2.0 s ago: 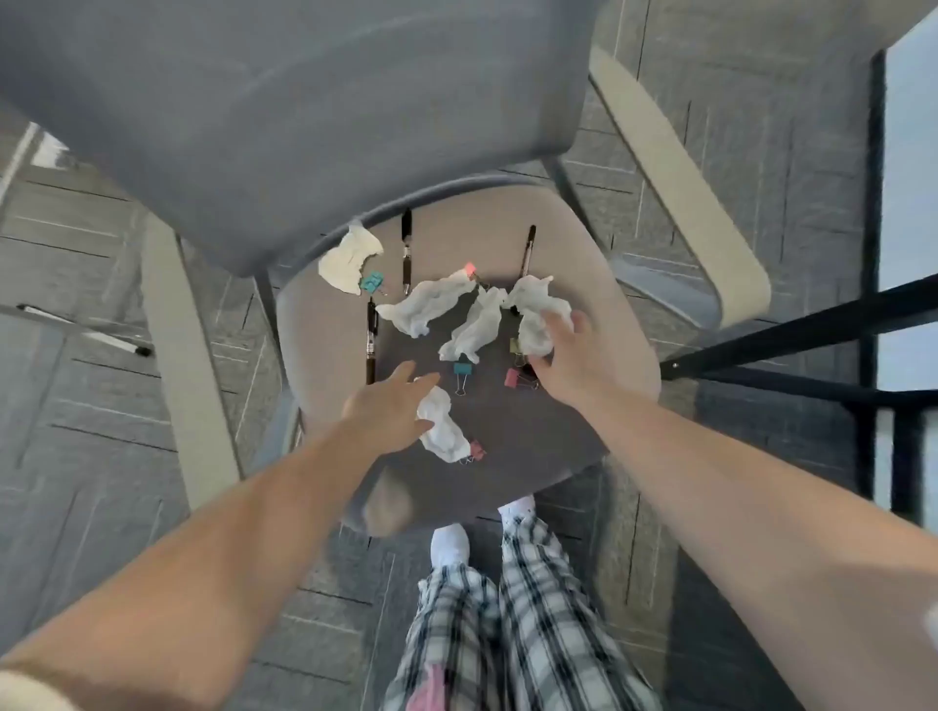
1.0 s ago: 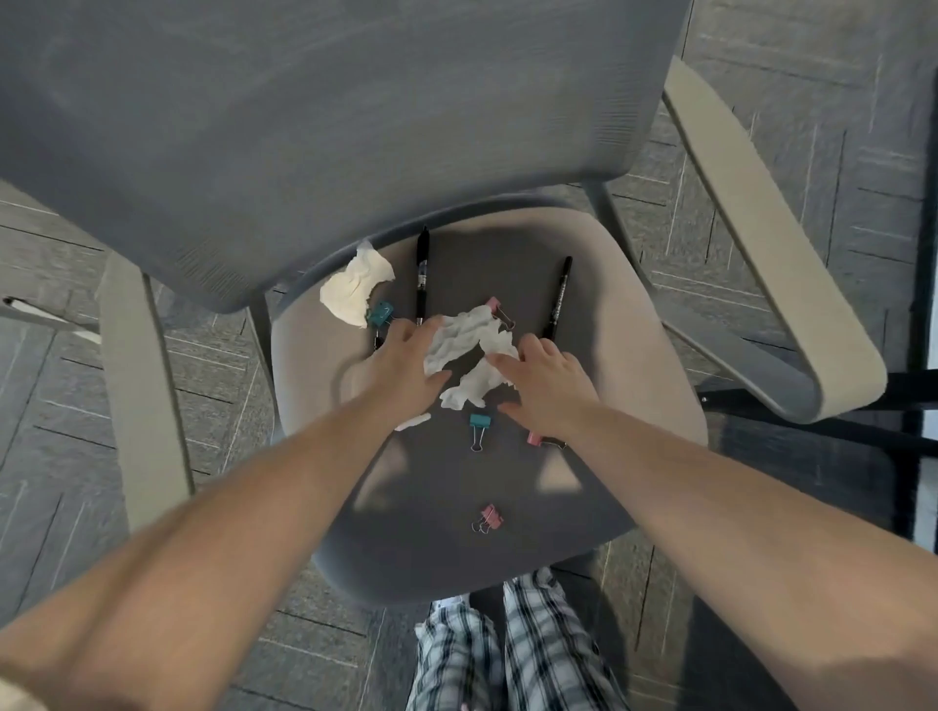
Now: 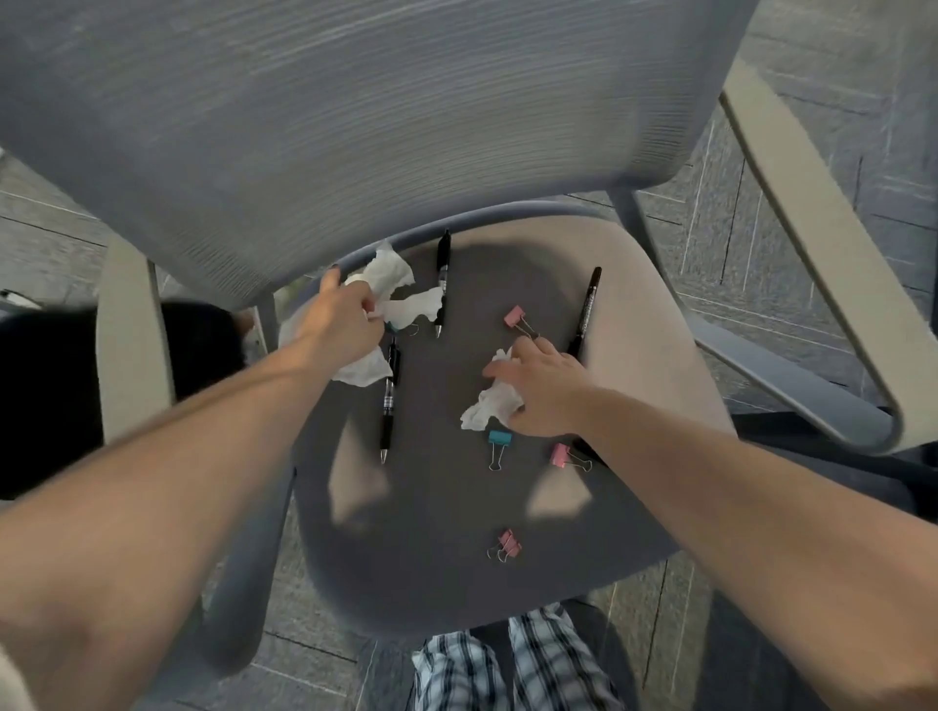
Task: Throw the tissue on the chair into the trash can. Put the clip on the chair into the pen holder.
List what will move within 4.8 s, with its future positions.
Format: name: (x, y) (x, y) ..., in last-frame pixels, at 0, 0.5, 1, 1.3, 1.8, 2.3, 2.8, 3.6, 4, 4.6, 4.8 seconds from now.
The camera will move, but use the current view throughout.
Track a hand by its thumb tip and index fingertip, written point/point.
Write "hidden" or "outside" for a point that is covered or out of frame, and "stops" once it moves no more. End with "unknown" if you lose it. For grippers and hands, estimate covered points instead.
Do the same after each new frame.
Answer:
crumpled white tissue: (363, 368) (349, 363) (404, 457) (515, 613) outside outside outside hidden hidden hidden hidden
crumpled white tissue: (492, 402) (501, 367) (599, 513) outside outside outside outside hidden hidden hidden hidden
crumpled white tissue: (412, 306) (410, 305) (495, 440) (611, 619) outside outside outside hidden hidden hidden hidden
crumpled white tissue: (381, 273) (375, 273) (465, 393) (591, 552) outside outside hidden hidden hidden hidden hidden
left hand: (371, 316)/(364, 312) (361, 311)/(358, 305) (447, 410)/(449, 383) (564, 563)/(574, 526) outside outside outside outside outside outside outside
right hand: (512, 410)/(486, 369) (525, 373)/(526, 348) (617, 501)/(617, 466) (737, 705)/(731, 667) outside outside outside outside outside outside outside

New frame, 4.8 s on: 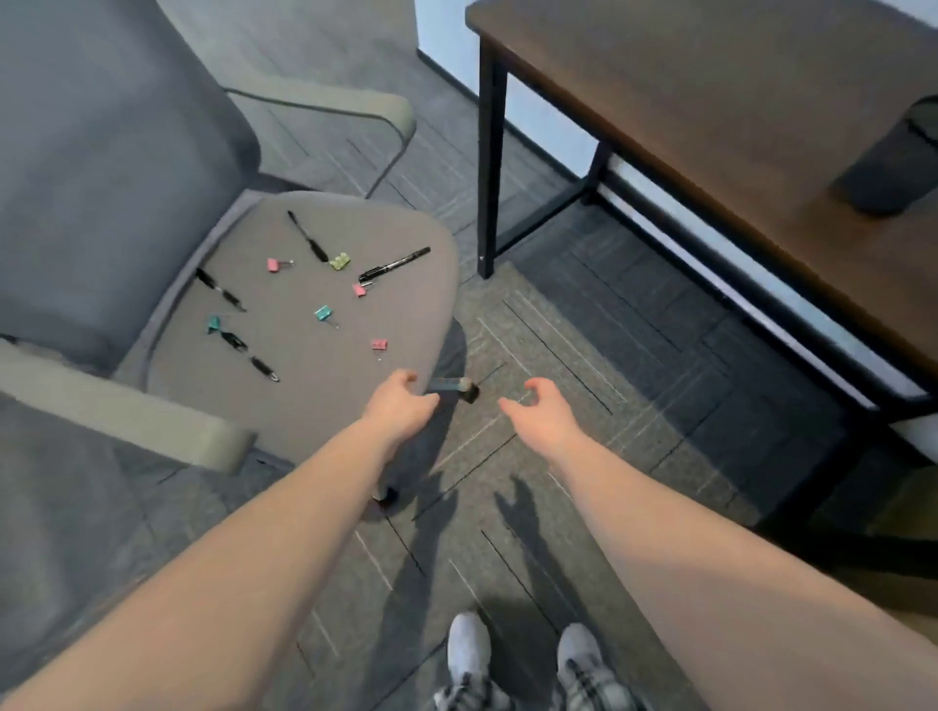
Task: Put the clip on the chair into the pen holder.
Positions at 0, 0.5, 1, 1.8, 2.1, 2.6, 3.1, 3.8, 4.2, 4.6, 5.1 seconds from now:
pink binder clip: (273, 264) (273, 264) (273, 264) (273, 264) (273, 264) (273, 264) (273, 264) (273, 264) (273, 264) (278, 269) (290, 247)
teal binder clip: (322, 312) (322, 312) hidden hidden hidden hidden hidden hidden (270, 299) (283, 301) (293, 274)
teal binder clip: (213, 324) (213, 324) (213, 324) (213, 324) hidden hidden hidden hidden (262, 280) (272, 267) (284, 250)
left hand: (439, 394)/(419, 378) (332, 364)/(318, 343) (341, 317)/(326, 296) (244, 307)/(245, 300) (215, 305)/(202, 306) (230, 313)/(214, 315) (230, 325)/(210, 327) (207, 314)/(208, 314) (276, 267)/(258, 259) (282, 271)/(275, 263) (300, 244)/(285, 251)
right hand: (502, 396)/(526, 382) (397, 357)/(409, 335) (369, 344)/(364, 332) (352, 292)/(345, 286) (354, 304)/(351, 290) (342, 290)/(352, 287) (354, 288)/(356, 286) (330, 287)/(339, 291) (324, 253)/(337, 249) (329, 265)/(344, 257) (339, 244)/(349, 243)

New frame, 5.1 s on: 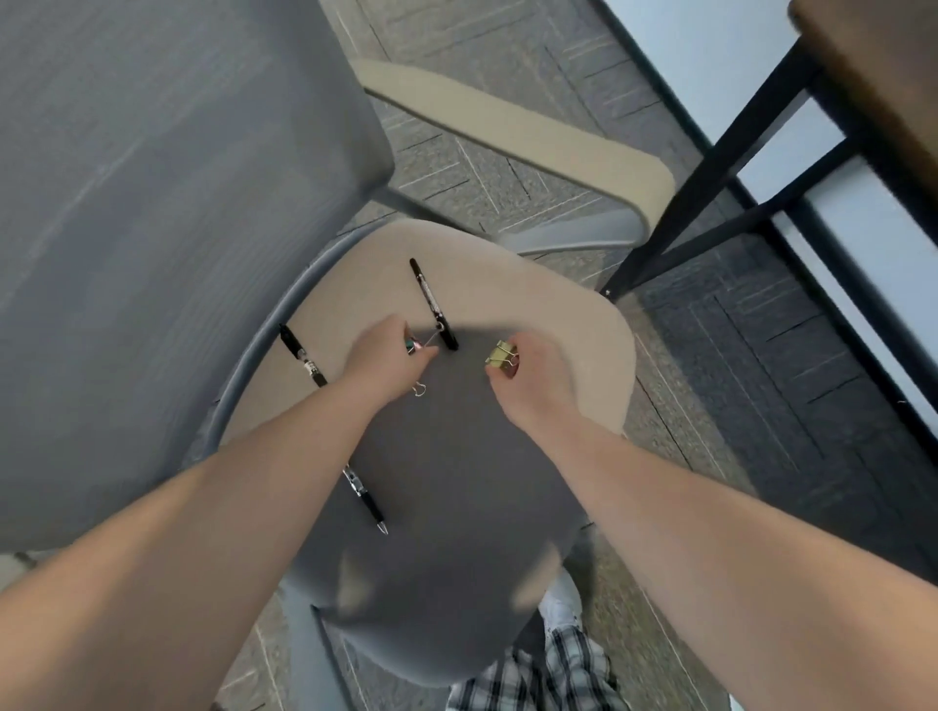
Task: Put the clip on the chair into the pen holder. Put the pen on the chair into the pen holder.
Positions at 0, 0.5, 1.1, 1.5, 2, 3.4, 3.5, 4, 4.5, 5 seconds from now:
pink binder clip: hidden (835, 333) outside outside hidden hidden hidden hidden hidden hidden
teal binder clip: (418, 387) (694, 340) outside outside outside hidden hidden hidden hidden hidden
teal binder clip: (409, 346) (730, 276) outside outside outside hidden hidden hidden hidden hidden
yellow binder clip: (500, 355) (794, 322) outside outside outside outside stops
black click pen: (358, 485) (358, 485) (358, 485) (358, 485) (358, 485) (358, 485) (358, 485) (358, 485) (358, 485) (335, 454)
black marker pen: (543, 394) (543, 394) (543, 394) (543, 394) (543, 394) (543, 394) (543, 394) (543, 394) (543, 394) (490, 389)
left hand: (434, 345)/(408, 343) (764, 293)/(701, 274) outside outside outside outside outside (454, 499)/(434, 439) (386, 506)/(363, 461) (363, 497)/(352, 462)
right hand: (494, 364)/(504, 357) (813, 329)/(817, 317) outside outside outside outside outside (637, 469)/(619, 383) (523, 464)/(504, 406) (527, 415)/(496, 380)

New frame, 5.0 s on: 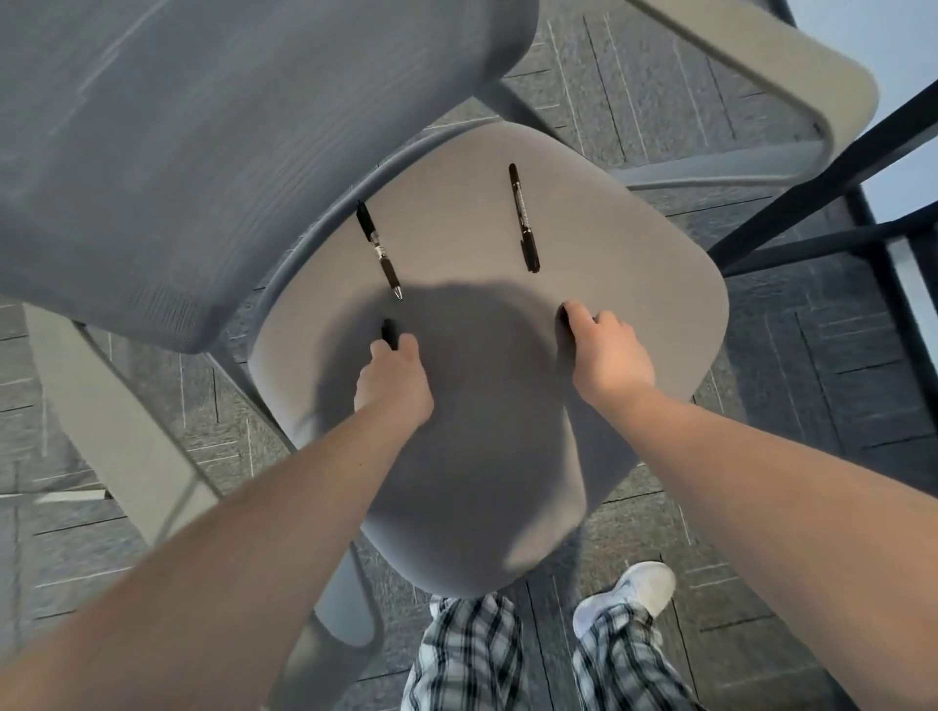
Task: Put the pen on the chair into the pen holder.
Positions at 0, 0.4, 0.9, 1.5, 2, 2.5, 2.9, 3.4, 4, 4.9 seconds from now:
black click pen: (391, 340) (391, 271) (368, 226) (520, 265) outside hidden hidden hidden hidden hidden
black click pen: (380, 252) (380, 252) (365, 224) (509, 268) outside hidden hidden outside outside hidden
black marker pen: (523, 217) (523, 217) (519, 198) (595, 256) outside hidden hidden hidden outside hidden
black marker pen: (566, 318) (553, 256) (526, 226) (607, 284) outside hidden hidden outside outside hidden
left hand: (407, 394)/(402, 357) (389, 306)/(371, 285) (392, 266)/(361, 242) (501, 301)/(509, 302) outside unknown
right hand: (598, 355)/(573, 312) (563, 273)/(560, 263) (519, 250)/(536, 234) (608, 296)/(597, 296) outside unknown

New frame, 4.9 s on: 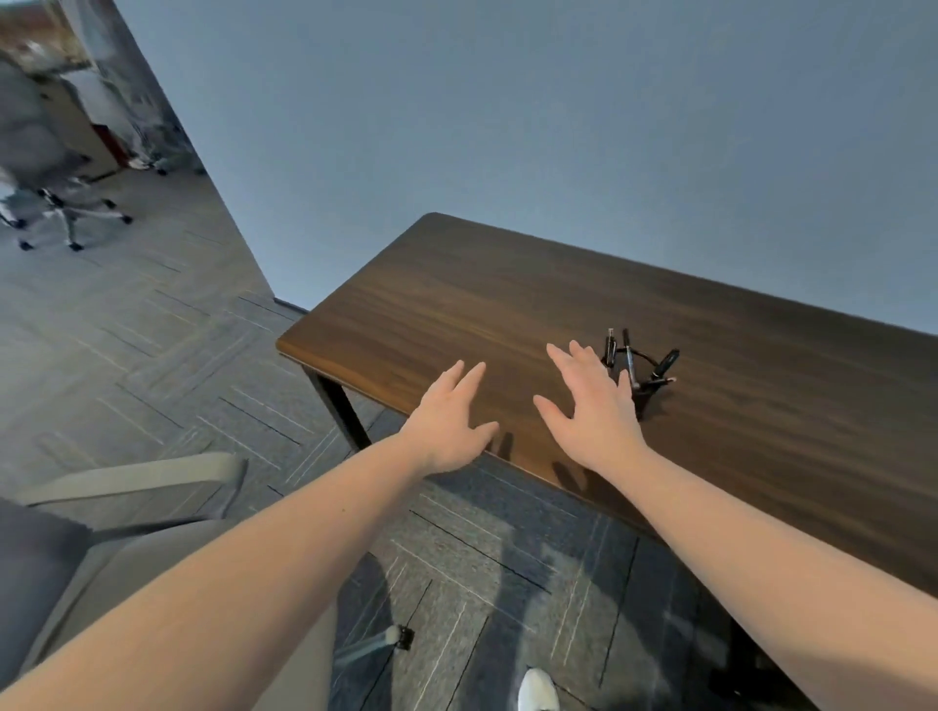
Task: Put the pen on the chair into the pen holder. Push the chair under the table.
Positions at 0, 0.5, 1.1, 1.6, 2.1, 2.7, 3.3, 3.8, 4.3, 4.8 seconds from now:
gray office chair: (132, 579) (132, 579) (132, 579) (132, 579) outside outside hidden hidden hidden hidden
left hand: (500, 418)/(481, 357) outside/(55, 661) outside outside outside unknown
right hand: (535, 390)/(549, 339) (142, 707)/(162, 586) outside outside outside outside unknown

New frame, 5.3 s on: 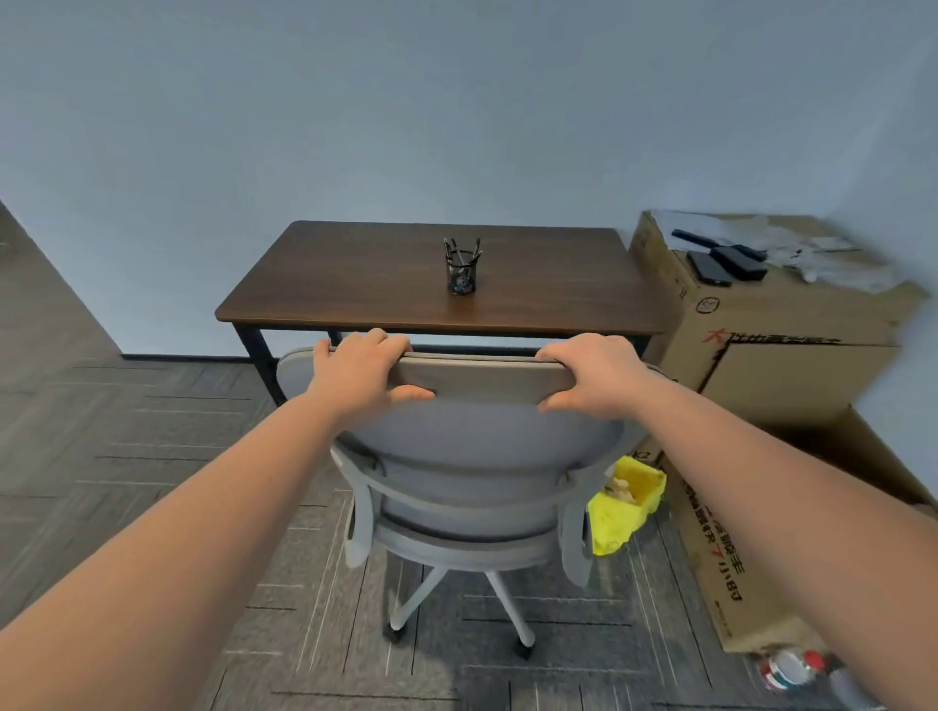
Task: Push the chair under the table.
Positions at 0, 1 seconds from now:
gray office chair: (469, 469) (502, 414)
left hand: (433, 389)/(404, 360) (485, 330)/(467, 301)
right hand: (533, 402)/(534, 376) (568, 345)/(565, 313)

